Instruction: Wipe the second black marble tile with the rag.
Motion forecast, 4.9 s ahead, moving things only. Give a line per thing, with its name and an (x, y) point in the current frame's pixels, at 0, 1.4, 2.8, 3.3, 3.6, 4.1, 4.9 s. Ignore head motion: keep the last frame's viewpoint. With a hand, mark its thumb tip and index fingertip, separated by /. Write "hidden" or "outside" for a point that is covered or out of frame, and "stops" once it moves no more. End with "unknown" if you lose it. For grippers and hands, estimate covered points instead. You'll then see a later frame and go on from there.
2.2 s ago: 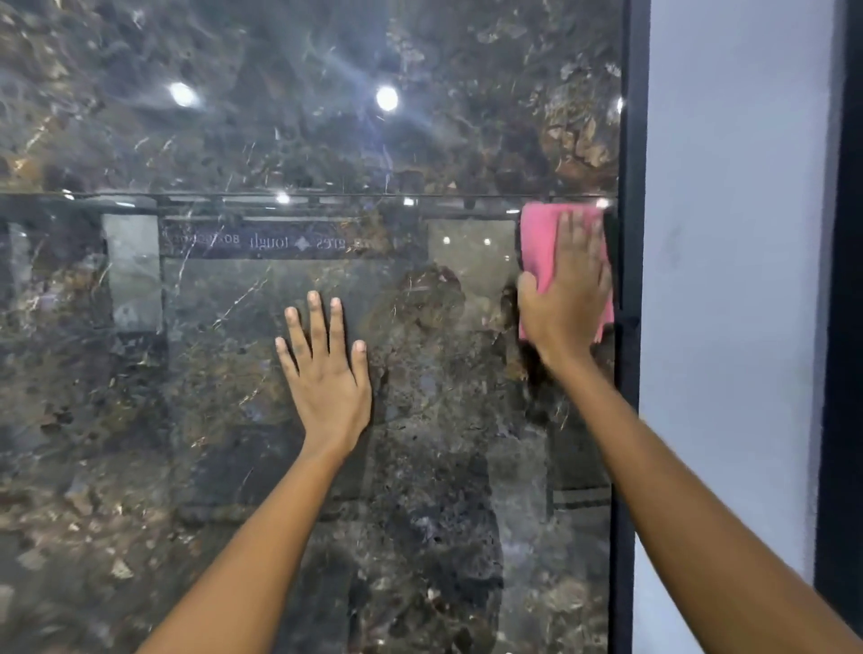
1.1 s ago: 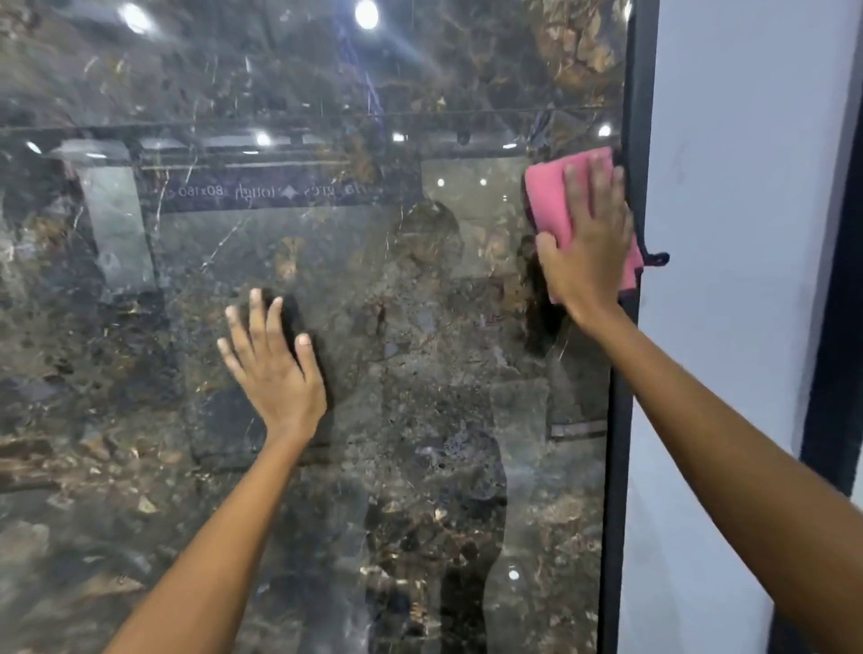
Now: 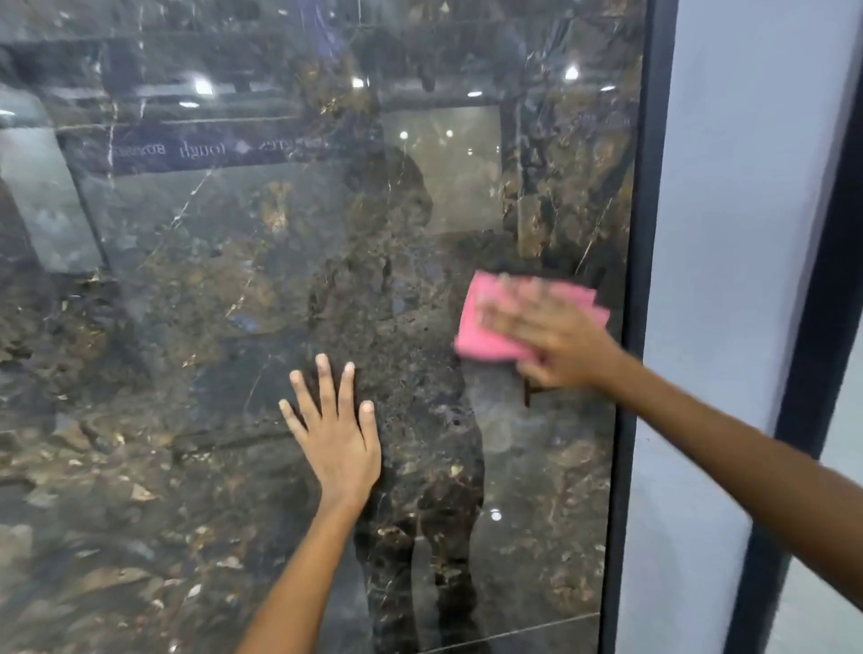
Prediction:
pink rag with black trim: (523, 317) (447, 474) (528, 544) (475, 591) (562, 568) (418, 633) (430, 641)
left hand: (362, 397)/(342, 360) (320, 458)/(293, 424) (409, 533)/(388, 499) (402, 541)/(389, 504) (348, 566)/(324, 534) (347, 576)/(325, 547) (328, 605)/(327, 563)
right hand: (516, 345)/(482, 306) (440, 501)/(424, 458) (528, 567)/(501, 536) (441, 615)/(467, 563) (547, 596)/(555, 550) (433, 650)/(427, 599) outside/(443, 622)

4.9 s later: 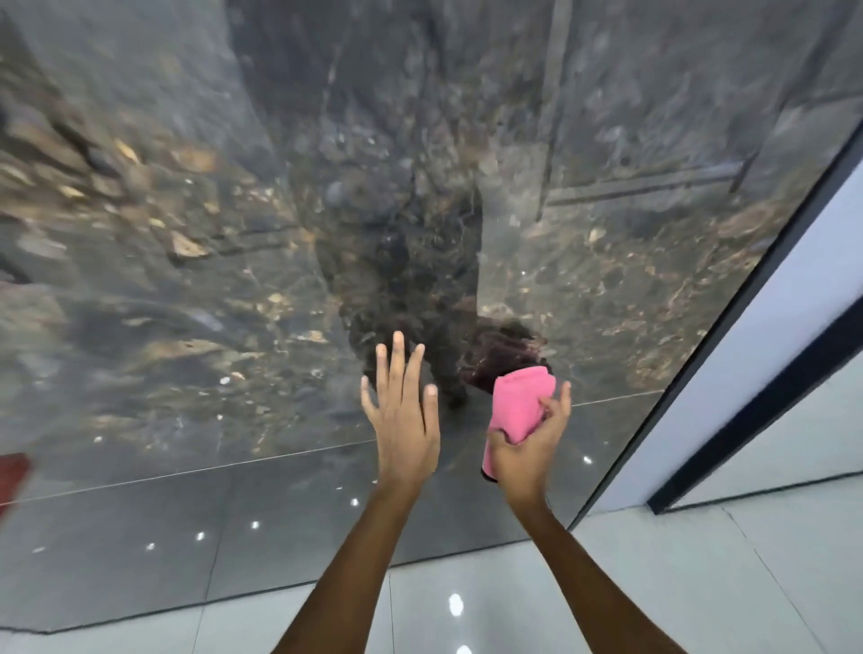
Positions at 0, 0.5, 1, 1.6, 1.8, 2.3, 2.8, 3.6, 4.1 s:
pink rag with black trim: (519, 411) (527, 619) outside outside outside outside outside outside outside
left hand: (423, 380)/(415, 343) (354, 626)/(361, 592) outside unknown
right hand: (501, 431)/(534, 396) (518, 628)/(522, 576) outside unknown

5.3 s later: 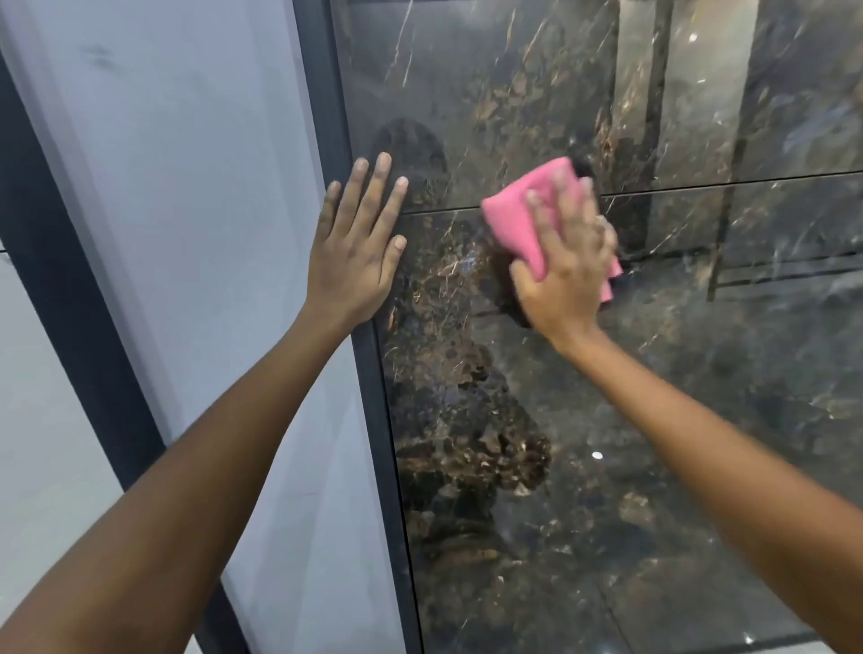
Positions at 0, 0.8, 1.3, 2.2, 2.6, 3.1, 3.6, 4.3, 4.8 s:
pink rag with black trim: (546, 227) (515, 511) (446, 513) (523, 443) (491, 545) (457, 629) (491, 610) (548, 456) (595, 306)
left hand: (394, 226)/(393, 172) (415, 356)/(416, 312) (409, 359)/(412, 318) (433, 463)/(434, 430) (430, 473)/(428, 437) (445, 527)/(430, 491) (444, 529)/(429, 493) (493, 349)/(478, 310) (463, 203)/(432, 150)
right hand: (518, 260)/(532, 193) (525, 528)/(472, 507) (463, 536)/(418, 534) (505, 478)/(525, 426) (484, 566)/(465, 540) (467, 652)/outside (495, 622)/(465, 599) (568, 458)/(549, 410) (604, 338)/(606, 267)

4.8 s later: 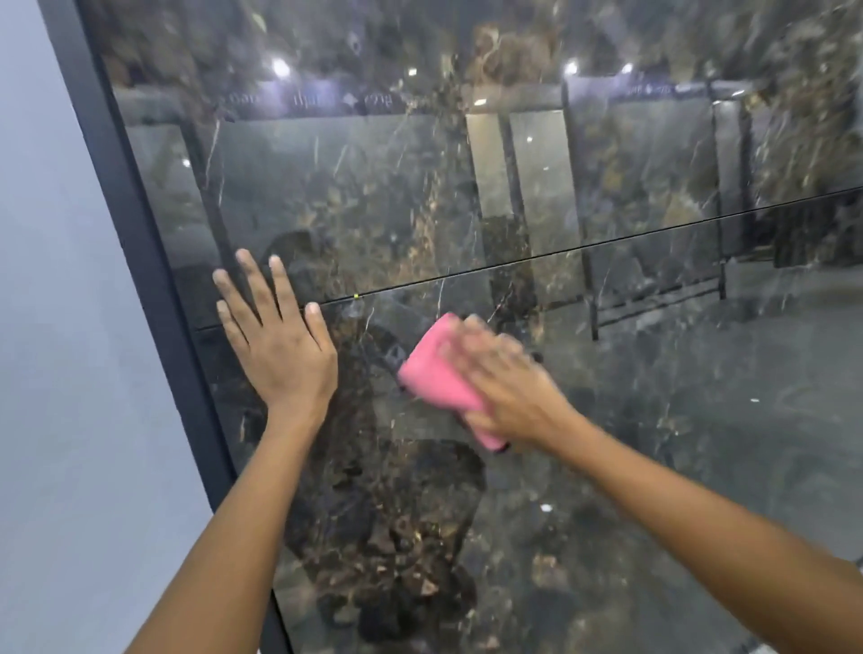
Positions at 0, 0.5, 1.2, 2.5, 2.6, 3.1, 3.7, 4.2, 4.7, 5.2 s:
pink rag with black trim: (452, 375) (405, 295) (597, 312) (494, 520) (502, 429) (547, 492) (543, 508) (514, 549) (529, 638) (577, 599)
left hand: (302, 300)/(260, 255) (301, 294)/(261, 248) (300, 297)/(264, 251) (383, 415)/(358, 376) (382, 415)/(359, 377) (381, 417)/(358, 381) (417, 579)/(402, 543) (427, 590)/(410, 551) (436, 620)/(426, 587) (433, 619)/(421, 585)
right hand: (467, 403)/(453, 337) (439, 295)/(429, 228) (579, 305)/(630, 284) (507, 510)/(455, 518) (512, 442)/(465, 433) (539, 485)/(503, 461) (552, 515)/(524, 497) (508, 588)/(489, 554) outside (585, 612)/(553, 603)

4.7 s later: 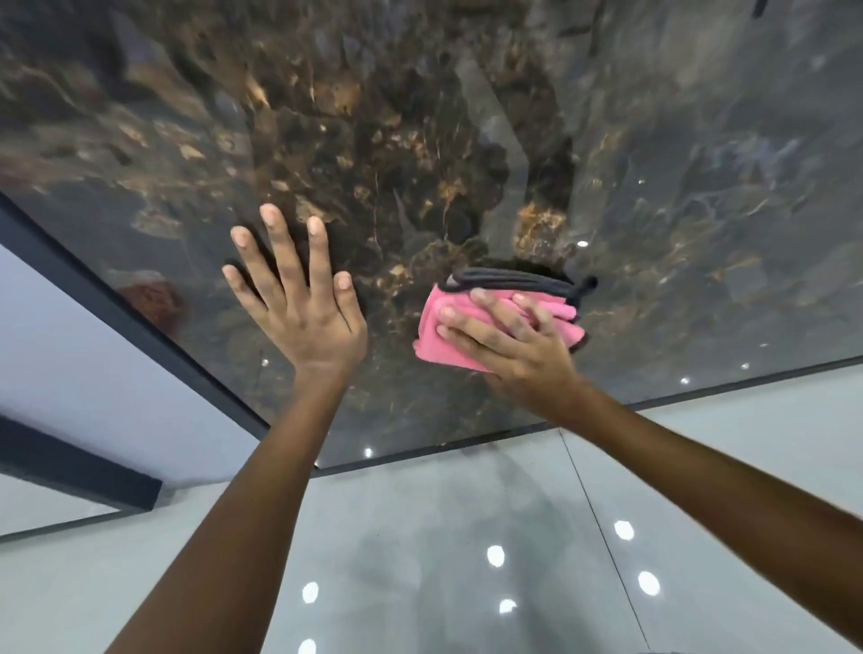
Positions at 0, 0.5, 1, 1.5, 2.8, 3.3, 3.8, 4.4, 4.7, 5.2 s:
pink rag with black trim: (496, 324) (579, 289) outside hidden (778, 104) (607, 133) (726, 163) (587, 308) (810, 285) (669, 384)
right hand: (480, 363)/(427, 357) (585, 307)/(538, 286) unknown

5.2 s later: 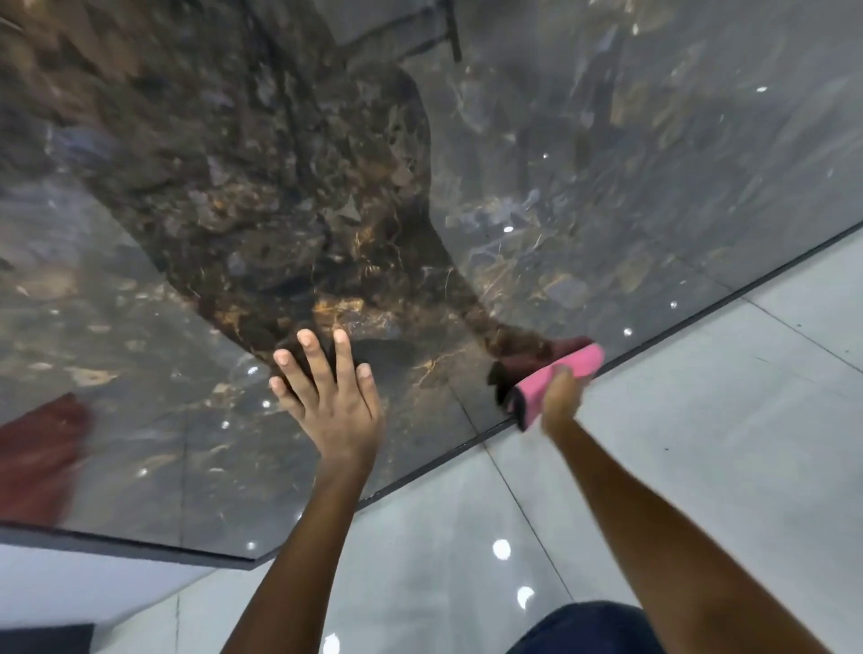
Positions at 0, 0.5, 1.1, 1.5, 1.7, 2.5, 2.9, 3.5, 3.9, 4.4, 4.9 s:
pink rag with black trim: (556, 380) (538, 370) outside outside hidden outside outside (619, 105) (633, 195) (533, 272) (617, 280)
right hand: (551, 363)/(574, 364) (533, 337)/(539, 348) outside outside unknown

